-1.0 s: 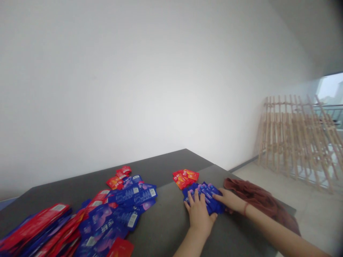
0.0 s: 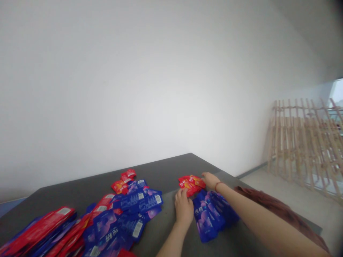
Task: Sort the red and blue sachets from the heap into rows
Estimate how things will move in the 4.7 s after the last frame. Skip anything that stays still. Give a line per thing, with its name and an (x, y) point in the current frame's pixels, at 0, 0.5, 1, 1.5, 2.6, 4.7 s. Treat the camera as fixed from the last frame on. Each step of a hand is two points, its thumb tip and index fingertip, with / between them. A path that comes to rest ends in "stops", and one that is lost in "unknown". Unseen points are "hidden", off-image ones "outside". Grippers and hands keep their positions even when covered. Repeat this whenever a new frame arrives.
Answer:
red sachet with orange print: (126, 254) (126, 254) (126, 254) (126, 254) outside (180, 189)
red sachet with orange print: (199, 182) (205, 175) (200, 182) hidden hidden hidden
left hand: (189, 202)/(187, 190) (194, 196)/(190, 189) (193, 201)/(190, 190) (180, 202)/(183, 192) outside outside/(141, 244)

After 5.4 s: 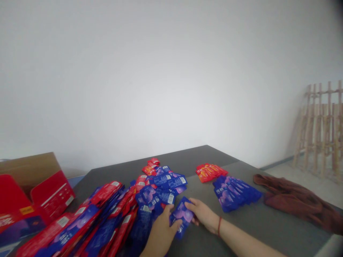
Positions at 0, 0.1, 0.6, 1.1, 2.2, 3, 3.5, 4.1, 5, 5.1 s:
blue sachet with purple print: (182, 216) (183, 222) (190, 236) (192, 236) (197, 217) (221, 195) (222, 195) (223, 192) (218, 191) (217, 192)
left hand: (179, 222)/(176, 207) (179, 223)/(180, 215) (174, 227)/(179, 225) (184, 245)/(186, 247) unknown
right hand: (183, 203)/(185, 212) (187, 208)/(188, 216) (197, 221)/(193, 221) (196, 229)/(191, 226) (211, 224)/(200, 213) (231, 193)/(230, 193) (225, 185)/(221, 187) (234, 205)/(224, 192) (230, 206)/(219, 200) (229, 208)/(219, 203)

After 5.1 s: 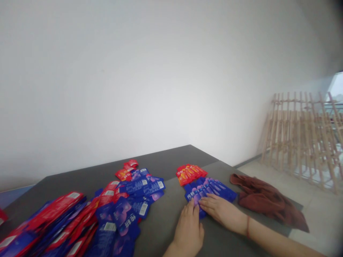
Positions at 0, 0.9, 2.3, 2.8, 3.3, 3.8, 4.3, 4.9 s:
blue sachet with purple print: hidden hidden (128, 247) (150, 254) (157, 250) (156, 255) (184, 207) (190, 203)
left hand: (201, 226)/(199, 206) (211, 240)/(203, 213) outside/(136, 237) (148, 226)/(148, 218) (144, 233)/(146, 220) (145, 235)/(148, 221) (150, 242)/(154, 223) (150, 244)/(155, 224)
right hand: (206, 213)/(197, 209) (193, 204)/(187, 199) outside/(136, 235) outside (174, 256)/(165, 232) outside/(148, 254) (191, 214)/(181, 202) (185, 218)/(184, 199)

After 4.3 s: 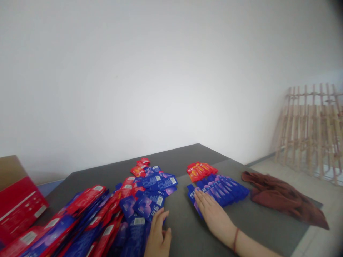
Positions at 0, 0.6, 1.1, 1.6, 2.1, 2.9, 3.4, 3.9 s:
blue sachet with purple print: (197, 201) (202, 197) (202, 196) (204, 199) stops
left hand: (167, 230)/(169, 214) (167, 232)/(170, 216) (167, 234)/(172, 217) (183, 235)/(189, 222) (210, 214)/(206, 194) (211, 213)/(205, 195) (211, 213)/(206, 195) (183, 216)/(186, 204)
right hand: (203, 208)/(193, 196) (198, 211)/(195, 194) (202, 206)/(194, 195) (205, 194)/(199, 183) (238, 183)/(236, 186) (233, 181)/(234, 186) (233, 183)/(232, 186) (179, 200)/(171, 197)

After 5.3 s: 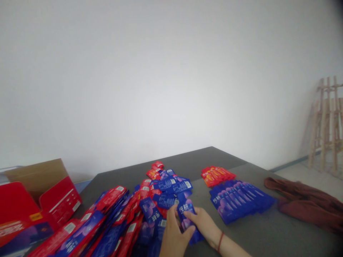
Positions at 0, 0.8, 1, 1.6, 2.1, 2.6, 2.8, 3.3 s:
blue sachet with purple print: (188, 216) (184, 217) (197, 212) (220, 207) (219, 210) (214, 201) stops
left hand: (187, 228)/(179, 208) (190, 219)/(187, 221) (186, 217)/(183, 212) (187, 227)/(189, 217) (185, 228)/(189, 220) (187, 211)/(184, 195) (181, 210)/(178, 197) (181, 212)/(173, 198)
right hand: (183, 211)/(183, 219) (188, 231)/(186, 228) (205, 222)/(199, 216) (225, 211)/(215, 204) (228, 213)/(220, 211) (174, 184)/(178, 176) (169, 187)/(173, 180) (165, 179)/(167, 180)

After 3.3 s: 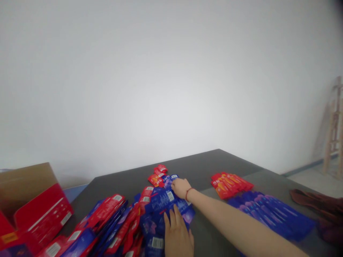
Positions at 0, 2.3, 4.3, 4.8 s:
red sachet with barcode: (161, 170) (162, 185) hidden hidden
right hand: (170, 187)/(171, 188) (167, 188)/(162, 181) (149, 237)/(159, 217) (151, 210)/(156, 200)

